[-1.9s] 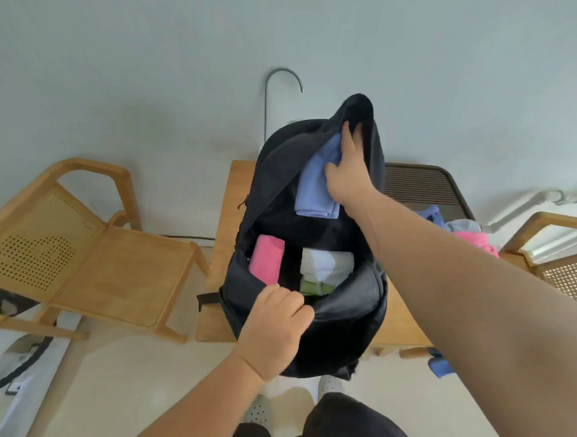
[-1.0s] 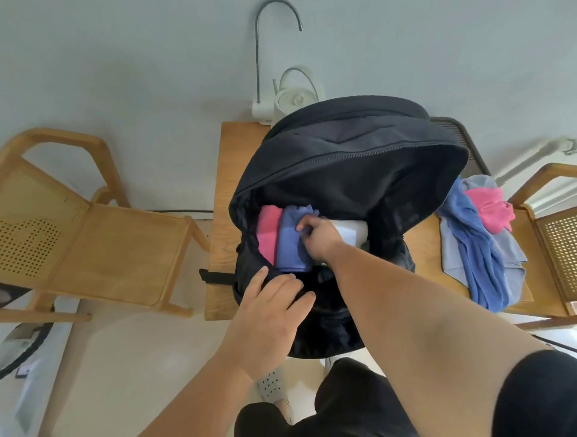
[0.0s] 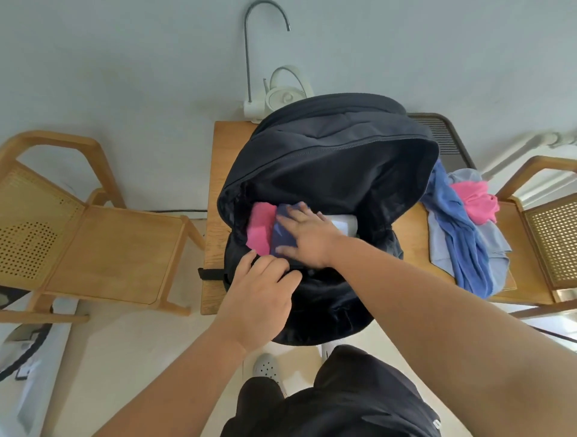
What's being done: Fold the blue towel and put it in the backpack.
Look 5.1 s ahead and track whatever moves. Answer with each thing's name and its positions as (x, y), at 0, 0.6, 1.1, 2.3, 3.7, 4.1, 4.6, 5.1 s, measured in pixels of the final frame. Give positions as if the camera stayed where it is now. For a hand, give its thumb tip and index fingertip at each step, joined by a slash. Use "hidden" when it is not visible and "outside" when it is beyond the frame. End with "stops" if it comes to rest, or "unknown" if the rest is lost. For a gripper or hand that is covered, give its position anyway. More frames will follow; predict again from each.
black backpack: (317, 214) (307, 216) (217, 219) (259, 222) stops
rolled blue towel: (284, 231) (222, 235) stops
blue towel with lettering: (458, 232) (458, 232) (458, 232) (458, 232) (491, 247) (476, 253) (461, 255) (497, 296)
left hand: (286, 290)/(294, 277) (300, 289)/(326, 264) (220, 287)/(242, 256) (385, 241)/(377, 212) (477, 201)/(478, 210) (492, 207)/(486, 214) (455, 195)/(457, 208) (469, 274)/(471, 290)
right hand: (277, 246)/(280, 212) (352, 225)/(360, 200) (283, 222)/(277, 167) (396, 207)/(394, 185) (488, 220)/(489, 213) (492, 221)/(492, 220) (498, 269)/(492, 266) (564, 280)/(560, 284)

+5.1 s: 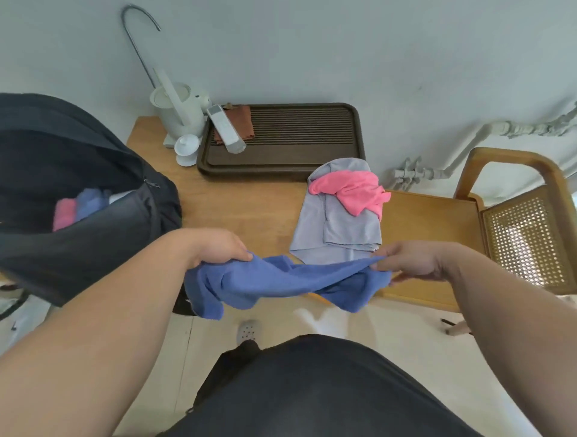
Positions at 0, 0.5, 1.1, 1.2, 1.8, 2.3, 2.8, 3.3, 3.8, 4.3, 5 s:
blue towel with lettering: (287, 279) (299, 252) (291, 223) (291, 223) (297, 223) (297, 224) (294, 221) (283, 211) (253, 217) (267, 220) (307, 226)
left hand: (252, 255)/(248, 270) (233, 217)/(227, 232) (251, 168)/(243, 177) (253, 170)/(244, 176) (259, 206)/(248, 199) (239, 257)/(218, 253) (211, 258)/(190, 254) (203, 247)/(192, 246) (186, 228)/(181, 233) (199, 230)/(197, 226) (305, 254)/(295, 255)
right hand: (369, 269)/(366, 274) (372, 236)/(373, 239) (374, 181)/(364, 180) (374, 175)/(365, 173) (325, 221)/(326, 208) (315, 247)/(299, 237) (255, 232)/(255, 227) (219, 226)/(227, 228) (204, 173)/(205, 161) (229, 175)/(230, 165) (322, 207)/(318, 195)

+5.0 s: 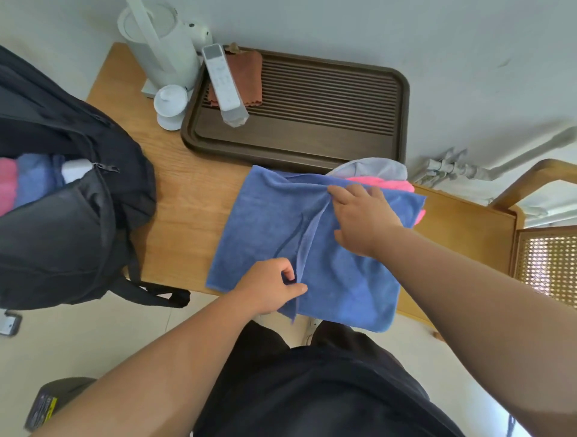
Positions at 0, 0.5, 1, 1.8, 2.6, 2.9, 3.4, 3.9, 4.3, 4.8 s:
blue towel with lettering: (311, 245) (315, 240) (292, 240) (270, 247) stops
left hand: (302, 285)/(290, 284) (224, 257)/(210, 258) (193, 278)/(182, 284) (218, 206)/(218, 192) (209, 192)/(215, 194) (217, 198)/(221, 202) (219, 191)/(216, 195) (216, 206)/(213, 206) (203, 169)/(205, 172) (203, 164)/(204, 162)
right hand: (336, 225)/(333, 204) (263, 222)/(259, 208) (205, 229)/(220, 208) (235, 202)/(238, 193) (245, 202)/(243, 196) (248, 192)/(246, 189) (254, 198)/(251, 196) (251, 197)/(252, 196) (283, 204)/(287, 198) (296, 187)/(302, 185)

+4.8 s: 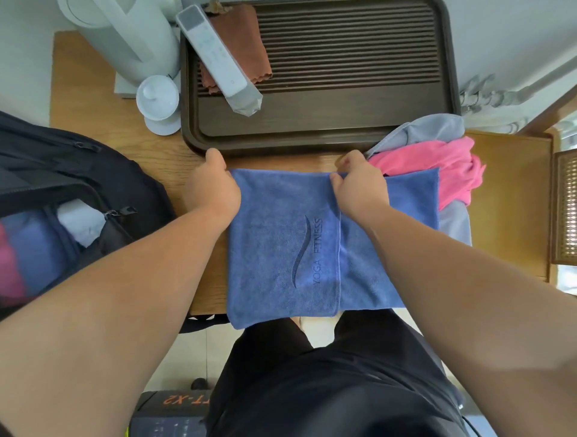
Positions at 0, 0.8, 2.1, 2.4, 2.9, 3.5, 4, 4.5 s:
blue towel with lettering: (325, 245) (332, 250) (332, 252) (365, 269) (367, 256) (384, 256) (375, 247) (362, 249)
left hand: (222, 170)/(222, 167) (342, 298)/(325, 311) (328, 308)/(327, 321) (343, 320)/(343, 341) (424, 297)/(426, 308) (445, 307)/(442, 317) (383, 267)/(369, 256) (303, 206)/(286, 169)
right hand: (337, 172)/(341, 167) (342, 232)/(330, 204) (346, 246)/(331, 203) (366, 236)/(359, 228) (433, 236)/(432, 232) (458, 211)/(446, 194) (439, 197)/(444, 167) (427, 184)/(424, 182)

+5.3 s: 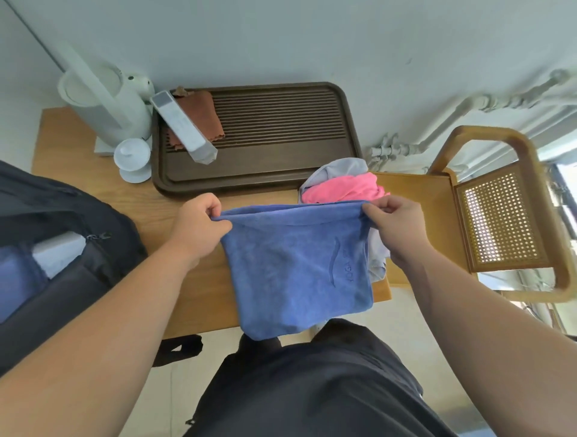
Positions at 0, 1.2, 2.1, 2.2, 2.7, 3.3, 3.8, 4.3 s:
blue towel with lettering: (298, 266) (306, 319) (273, 236) (274, 243) (279, 268) stops
left hand: (224, 227)/(215, 222) (210, 287)/(212, 287) (199, 194)/(205, 189) (200, 201)/(205, 202) (205, 296)/(216, 289) (218, 286)/(202, 287) (218, 267)/(215, 269) (225, 258)/(224, 255)
right hand: (365, 209)/(367, 213) (379, 243)/(383, 251) (337, 180)/(329, 181) (345, 181)/(334, 190) (341, 281)/(331, 280) (315, 282)/(319, 266) (269, 286)/(271, 249) (259, 278)/(269, 243)

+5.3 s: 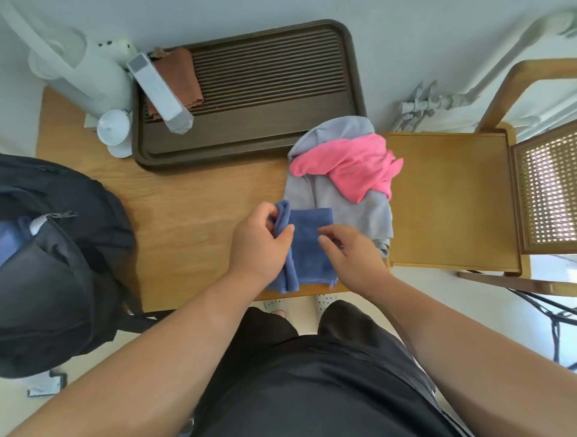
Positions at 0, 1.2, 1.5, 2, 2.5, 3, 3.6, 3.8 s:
blue towel with lettering: (303, 248) (306, 242) (304, 243) (299, 248) (233, 236) (232, 231) (228, 230) (227, 227)
left hand: (287, 226)/(282, 222) (332, 262)/(294, 212) (327, 263)/(292, 213) (284, 268)/(270, 270) (208, 226)/(202, 219) (220, 233)/(214, 191) (208, 218)/(205, 212) (204, 219)/(204, 209)
right hand: (321, 238)/(318, 232) (321, 255)/(315, 218) (316, 252)/(315, 217) (290, 233)/(284, 205) (244, 220)/(249, 217) (245, 231)/(236, 180) (245, 225)/(241, 202) (252, 236)/(236, 200)

